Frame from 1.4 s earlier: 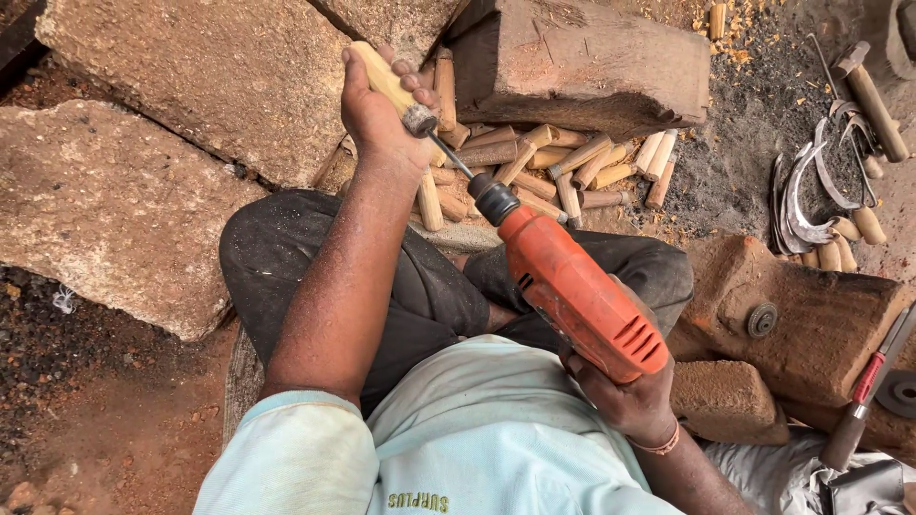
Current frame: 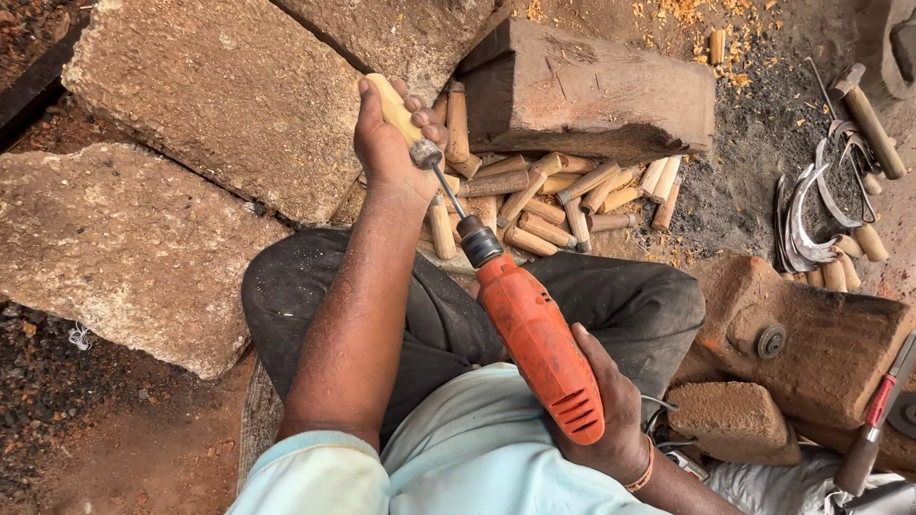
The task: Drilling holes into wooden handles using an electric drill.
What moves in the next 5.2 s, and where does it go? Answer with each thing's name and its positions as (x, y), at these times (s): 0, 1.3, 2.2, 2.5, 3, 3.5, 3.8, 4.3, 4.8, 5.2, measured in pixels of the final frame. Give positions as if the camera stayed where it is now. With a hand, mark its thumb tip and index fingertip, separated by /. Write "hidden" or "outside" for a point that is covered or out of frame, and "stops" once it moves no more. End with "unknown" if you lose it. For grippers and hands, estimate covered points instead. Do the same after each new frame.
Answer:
wooden handle with metal ferrule: (399, 117) (408, 119) (406, 123) (407, 127) (409, 128) (415, 132) (418, 131) (423, 133) (425, 127) (419, 123)
left hand: (358, 84)/(398, 87) (381, 79)/(414, 94) (386, 89)/(400, 100) (376, 93)/(399, 104) (386, 93)/(406, 107) (395, 93)/(414, 110) (403, 94)/(421, 110) (411, 97)/(426, 115) (429, 93)/(436, 103) (416, 86)/(428, 100)
right hand: (542, 392)/(582, 331) (542, 398)/(578, 338) (545, 393)/(590, 329) (541, 400)/(580, 327) (535, 407)/(575, 337) (533, 404)/(575, 341) (534, 405)/(574, 344) (533, 406)/(572, 342) (553, 386)/(562, 337) (540, 384)/(576, 323)

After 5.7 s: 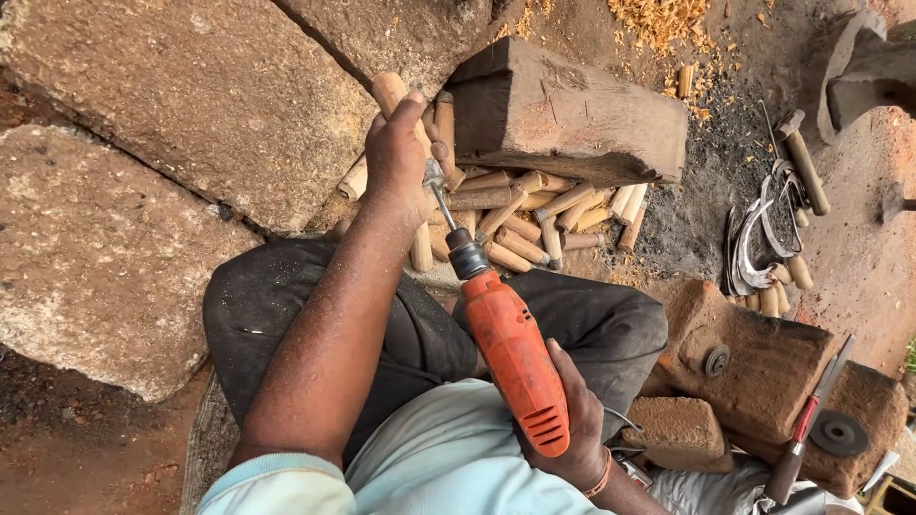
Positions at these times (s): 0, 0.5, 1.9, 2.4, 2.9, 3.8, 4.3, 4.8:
orange electric drill: (512, 355) (511, 351) (523, 341) (521, 340) (540, 315) (525, 330) (515, 326) (521, 320)
left hand: (416, 94)/(418, 106) (420, 99)/(421, 111) (417, 85)/(423, 95) (421, 86)/(426, 94) (411, 93)/(418, 98) (427, 91)/(425, 95) (444, 96)/(443, 99) (438, 101)/(440, 103)
right hand: (519, 400)/(545, 355) (520, 399)/(558, 351) (518, 395)/(551, 338) (514, 392)/(556, 334) (530, 379)/(560, 324) (520, 382)/(564, 316) (513, 375)/(557, 313) (522, 386)/(558, 315)

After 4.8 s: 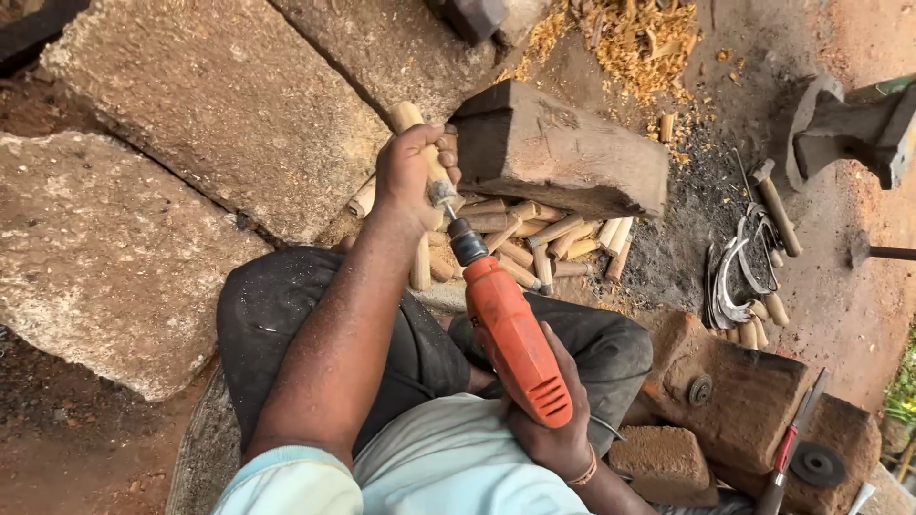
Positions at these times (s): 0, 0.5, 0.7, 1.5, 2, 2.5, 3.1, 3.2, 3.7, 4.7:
orange electric drill: (512, 333) (521, 342) (523, 346) (510, 336) (509, 333) (518, 329) (522, 339) (522, 342) (506, 342) (499, 315)
wooden handle with metal ferrule: (424, 152) (419, 157) (420, 158) (426, 159) (427, 162) (422, 167) (417, 164) (418, 165) (431, 166) (417, 173)
left hand: (437, 127)/(439, 129) (433, 128)/(432, 129) (433, 130)/(432, 130) (443, 140)/(436, 143) (443, 142)/(436, 147) (433, 137)/(432, 142) (425, 128)/(423, 134) (427, 128)/(424, 131) (445, 142)/(435, 134) (437, 163)/(436, 165)
right hand: (513, 399)/(548, 328) (518, 408)/(552, 340) (524, 414)/(559, 344) (509, 392)/(545, 324) (505, 388)/(544, 321) (507, 395)/(528, 344) (515, 405)/(552, 340) (516, 407)/(554, 340) (501, 396)/(544, 333) (503, 372)/(528, 307)

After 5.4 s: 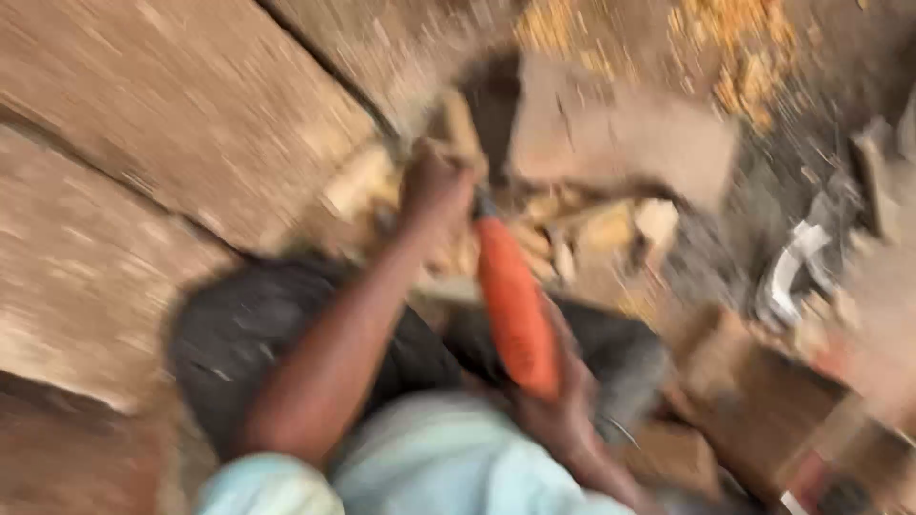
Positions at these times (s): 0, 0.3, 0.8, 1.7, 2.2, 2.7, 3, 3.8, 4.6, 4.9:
orange electric drill: (515, 303) (627, 344) (622, 440) (637, 487) (632, 484) (593, 446) (576, 416) (518, 315) (520, 304) (518, 296)
wooden handle with metal ferrule: (462, 136) (514, 105) (503, 226) (497, 276) (488, 258) (469, 243) (451, 208) (450, 156) (439, 137) (437, 136)
left hand: (479, 170)/(465, 173) (314, 311)/(325, 293) (628, 447)/(620, 391) (443, 288)/(496, 211) (467, 213)/(490, 198) (496, 192)/(478, 209) (469, 162)/(453, 180) (467, 125)/(468, 127) (455, 104)/(449, 110) (454, 103)/(447, 112)
right hand: (483, 384)/(515, 308) (583, 418)/(584, 364) (585, 506)/(599, 436) outside/(617, 492) outside/(614, 488) (560, 507)/(576, 466) (548, 484)/(568, 442) (501, 377)/(533, 324) (503, 360)/(535, 307) (501, 356)/(532, 302)

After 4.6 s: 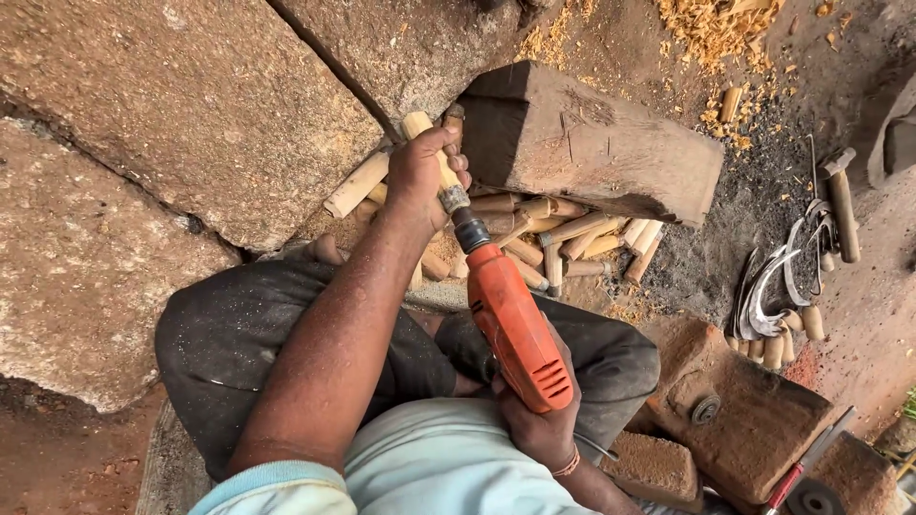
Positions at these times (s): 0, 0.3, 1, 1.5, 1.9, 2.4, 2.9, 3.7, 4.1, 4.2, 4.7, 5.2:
orange electric drill: (515, 323) (514, 315) (516, 386) (588, 487) (646, 437) (646, 434) (623, 414) (605, 376) (602, 398) (581, 404) (525, 451) (492, 433)
wooden handle with metal ferrule: (437, 162) (435, 160) (418, 200) (329, 205) (134, 289) outside (420, 303) (408, 276) (430, 335) (464, 362) (486, 441) (464, 402)
left hand: (452, 131)/(447, 137) (452, 130)/(444, 138) (435, 171)/(429, 177) (326, 173)/(335, 170) (191, 295)/(127, 280) outside (398, 350)/(415, 285) (414, 290)/(435, 281) (468, 332)/(462, 310) (490, 358)/(489, 328) (507, 433)/(539, 397) (481, 405)/(520, 367)
right hand: (499, 379)/(530, 326) (497, 375)/(527, 321) (511, 458)/(545, 385) outside/(580, 494) (631, 476)/(625, 429) (620, 474)/(622, 425) (604, 449)/(610, 404) (588, 410)/(588, 368) (570, 442)/(588, 396) (555, 459)/(582, 410) (532, 500)/(578, 460) (593, 460)/(610, 431)

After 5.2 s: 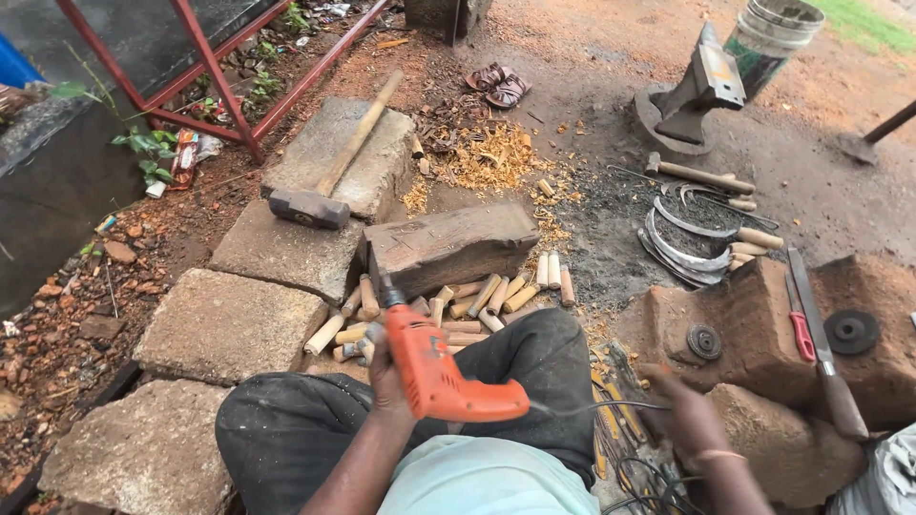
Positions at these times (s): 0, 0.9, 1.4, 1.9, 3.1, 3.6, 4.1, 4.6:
orange electric drill: (426, 365) (458, 367) (475, 366) (460, 369) (469, 383) (485, 336) (490, 359) (477, 354)
wooden handle with metal ferrule: (384, 348) (423, 368) (440, 366) (422, 349) hidden (453, 324) (447, 331) (440, 340)
left hand: (380, 334)/(416, 316) (417, 339)/(443, 333) (434, 340)/(460, 336) (423, 338)/(452, 333) (411, 355)/(443, 336) (461, 322)/(462, 332) (463, 330)/(489, 314) (442, 320)/(472, 315)
right hand: (654, 406)/(645, 371) (499, 423)/(485, 368) (521, 419)/(502, 361) (551, 413)/(531, 360) (484, 367)/(488, 346) unknown

